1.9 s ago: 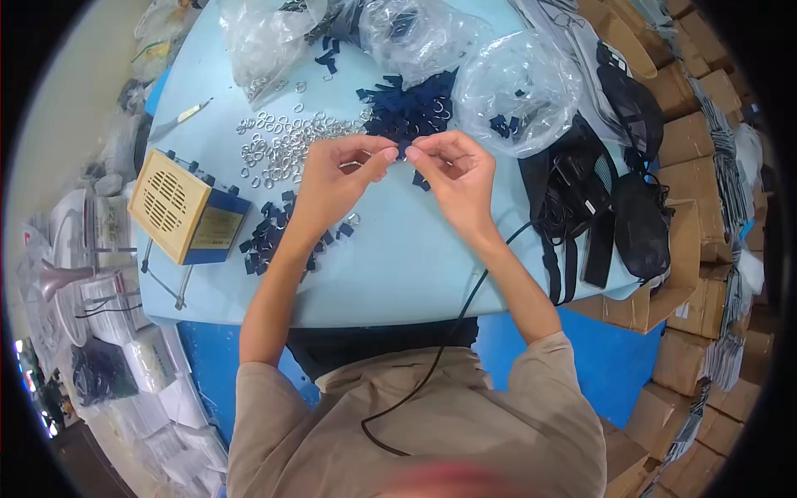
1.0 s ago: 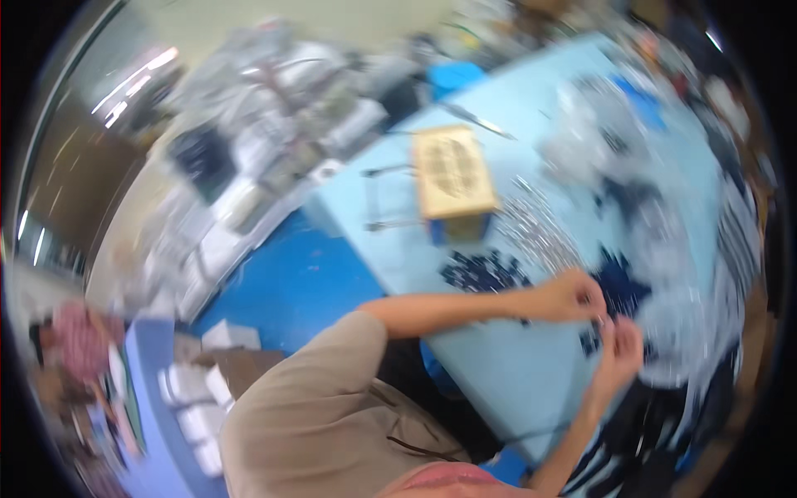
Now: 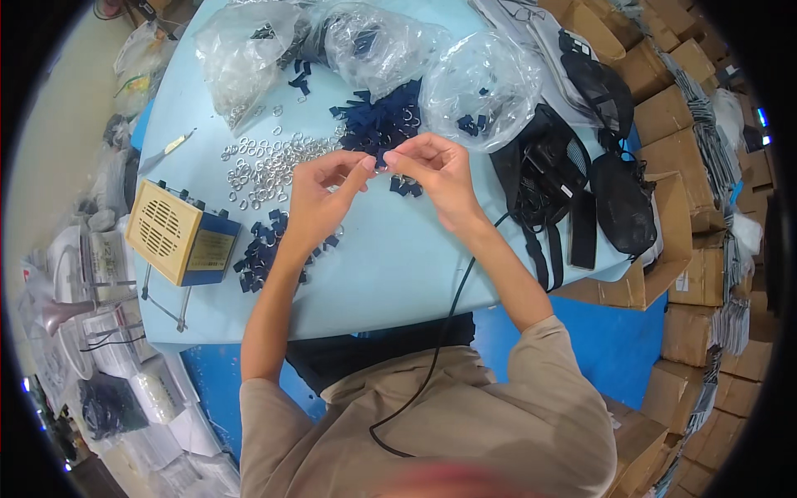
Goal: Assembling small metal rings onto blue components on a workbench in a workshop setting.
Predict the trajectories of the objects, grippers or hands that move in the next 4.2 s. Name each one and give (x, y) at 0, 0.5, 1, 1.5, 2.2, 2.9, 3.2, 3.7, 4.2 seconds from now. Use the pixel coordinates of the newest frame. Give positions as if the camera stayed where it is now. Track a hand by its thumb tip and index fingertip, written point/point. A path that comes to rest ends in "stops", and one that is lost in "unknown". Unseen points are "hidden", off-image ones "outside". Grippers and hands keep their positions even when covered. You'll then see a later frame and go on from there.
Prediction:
navy fabric tab with metal ring: hidden hidden hidden hidden hidden hidden (353, 164) (367, 165) (374, 160)
left hand: (370, 163)/(372, 164) (362, 169)/(368, 168) (348, 160)/(357, 161) (364, 173)/(367, 173) (360, 169)/(366, 168) (319, 154)/(318, 148) (353, 171)/(348, 159) (366, 176)/(360, 174) (361, 168)/(357, 162)
right hand: (387, 161)/(392, 155) (383, 161)/(386, 157) (405, 148)/(408, 143) (388, 165)/(389, 159) (394, 163)/(400, 155) (375, 198)/(373, 189) (397, 175)/(394, 154) (367, 180)/(368, 163) (386, 157)/(379, 153)

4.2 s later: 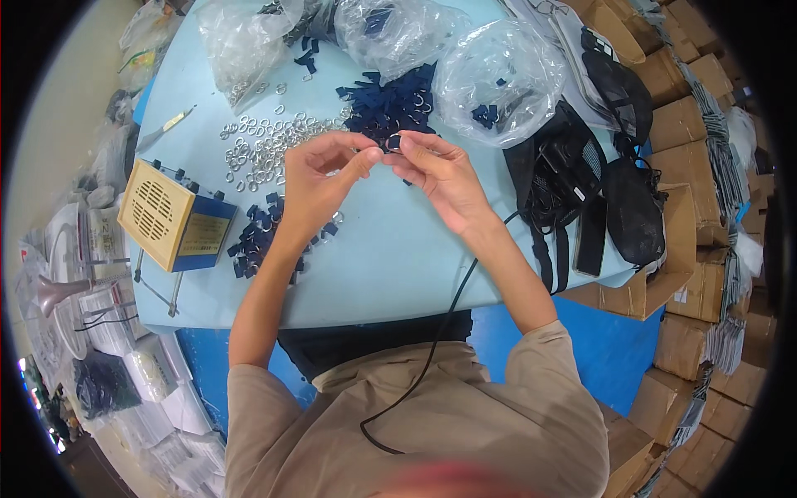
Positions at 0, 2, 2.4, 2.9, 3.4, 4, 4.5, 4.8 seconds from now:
navy fabric tab with metal ring: hidden hidden (370, 146) (386, 154) (391, 148) (342, 206) stops
navy fabric tab with metal ring: hidden hidden hidden hidden hidden hidden (360, 135) (342, 132)
left hand: (376, 152)/(372, 145) (356, 142)/(354, 135) (362, 151)/(359, 138) (381, 161)/(377, 149) (383, 158)/(383, 154) (332, 200)/(334, 194) (358, 141)/(353, 135) (339, 138)/(336, 134)
right hand: (404, 143)/(396, 137) (472, 113)/(474, 104) (410, 146)/(410, 139) (392, 156)/(389, 147) (397, 156)/(396, 142) (395, 168)/(396, 156) (409, 172)/(407, 158) (410, 173)/(408, 158)

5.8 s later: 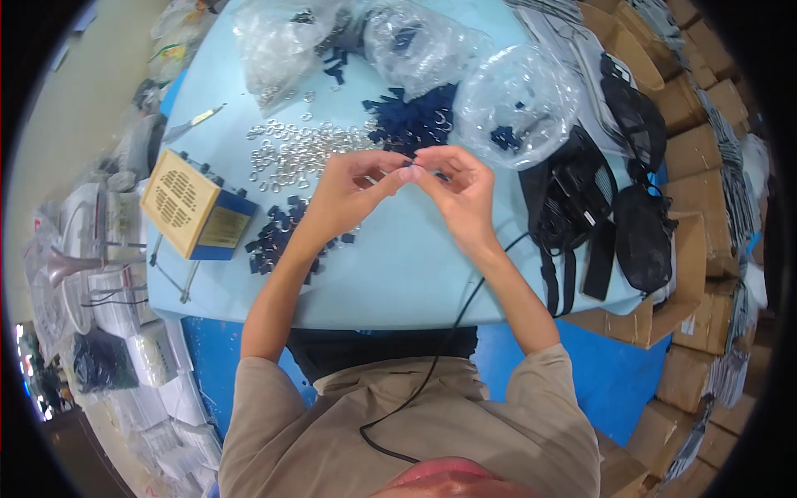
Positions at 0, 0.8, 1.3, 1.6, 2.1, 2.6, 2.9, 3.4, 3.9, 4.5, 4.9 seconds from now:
navy fabric tab with metal ring: (408, 164) (404, 166) (403, 176) (356, 217) hidden hidden hidden hidden hidden hidden hidden
navy fabric tab with metal ring: hidden hidden hidden hidden (398, 158) (398, 177) (401, 177) (409, 170) (406, 175) hidden hidden
left hand: (405, 170)/(403, 163) (400, 174)/(399, 173) (396, 178)/(398, 180) (346, 218)/(342, 213) (394, 166)/(388, 158) (389, 174)/(390, 172) (396, 175)/(394, 176) (401, 180)/(403, 173) (396, 182)/(401, 179) (378, 163)/(379, 150) (383, 150)/(383, 144)
right hand: (412, 173)/(417, 157) (408, 177)/(409, 160) (411, 176)/(407, 167) (424, 179)/(425, 161) (425, 176)/(426, 161) (409, 182)/(409, 173) (406, 182)/(411, 178) (414, 174)/(426, 170) (415, 178)/(430, 178) (431, 185)/(429, 170) (425, 178)/(426, 168)

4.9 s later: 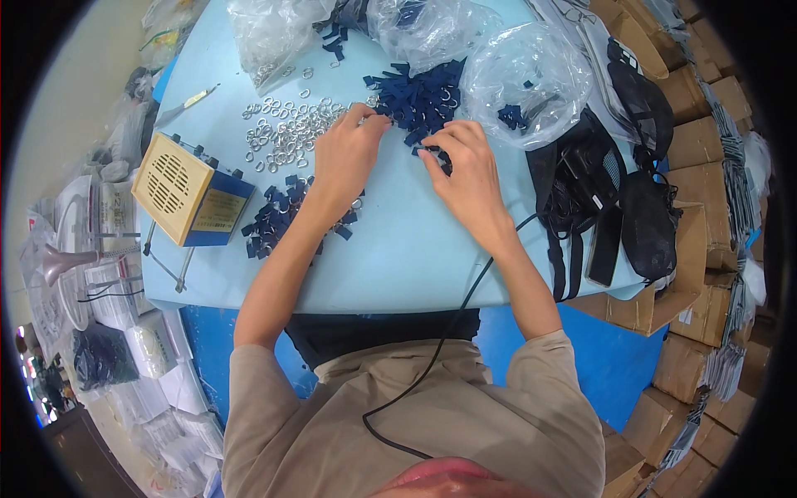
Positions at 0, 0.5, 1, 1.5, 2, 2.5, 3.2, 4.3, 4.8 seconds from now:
navy fabric tab with metal ring: (391, 121) (412, 151) (411, 141) (413, 143) (412, 148) (388, 191) hidden hidden hidden
navy fabric tab with metal ring: hidden hidden hidden hidden hidden hidden (466, 72) (408, 148) (359, 194)
left hand: (383, 126)/(383, 120) (399, 142)/(402, 147) (403, 147)/(405, 141) (401, 153)/(403, 148) (403, 152)/(410, 151) (378, 192)/(377, 193) (474, 86)/(471, 83) (398, 158)/(403, 154) (353, 187)/(351, 182)
right hand: (427, 155)/(429, 144) (412, 159)/(414, 138) (418, 151)/(419, 137) (420, 149)/(422, 129) (418, 156)/(426, 139) (437, 156)/(438, 141) (420, 154)/(413, 144) (414, 155)/(418, 141) (430, 153)/(436, 134)

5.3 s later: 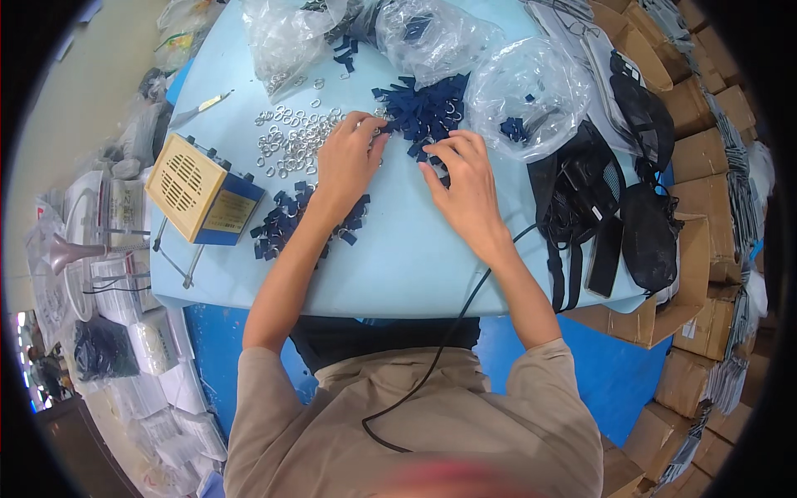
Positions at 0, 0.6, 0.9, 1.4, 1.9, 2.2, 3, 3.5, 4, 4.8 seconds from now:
navy fabric tab with metal ring: (387, 128) (396, 149) (413, 154) (416, 152) (417, 152) (414, 154) (413, 157) (407, 169) (407, 174) hidden
left hand: (383, 138)/(381, 126) (392, 155)/(389, 144) (408, 165)/(404, 161) (408, 163)/(408, 147) (407, 164)/(408, 150) (409, 169)/(408, 164) (404, 165)/(406, 163) (394, 170)/(402, 171) (398, 172)/(405, 173) (395, 164)/(393, 164)
right hand: (428, 168)/(431, 150) (415, 164)/(417, 148) (423, 157)/(417, 150) (418, 161)/(413, 149) (419, 162)/(420, 151) (422, 163)/(422, 150) (418, 169)/(427, 156) (417, 177)/(428, 165) (418, 174)/(427, 167) (504, 122)/(514, 119)

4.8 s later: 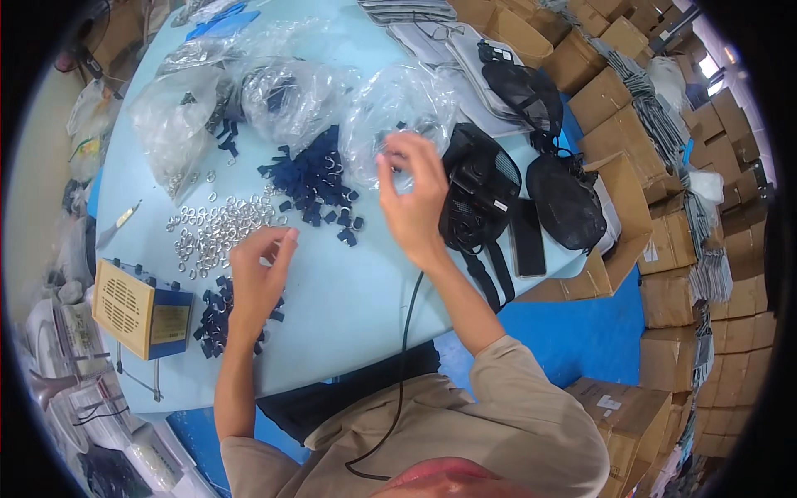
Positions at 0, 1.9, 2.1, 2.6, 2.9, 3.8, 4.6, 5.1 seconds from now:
navy fabric tab with metal ring: hidden hidden hidden hidden hidden hidden (260, 259) (282, 242)
left hand: (290, 234)/(289, 234) (298, 237)/(303, 227) (296, 240)/(301, 231) (293, 243)/(293, 242) (292, 237)/(290, 238) (306, 243)/(304, 235) (253, 262)/(248, 252) (279, 246)/(276, 241)
right hand: (373, 159)/(381, 153) (311, 232)/(314, 219) (311, 234)/(314, 221) (308, 234)/(303, 224) (382, 154)/(388, 144) (331, 222)/(323, 207) (327, 226)/(324, 217) (309, 241)/(307, 233)

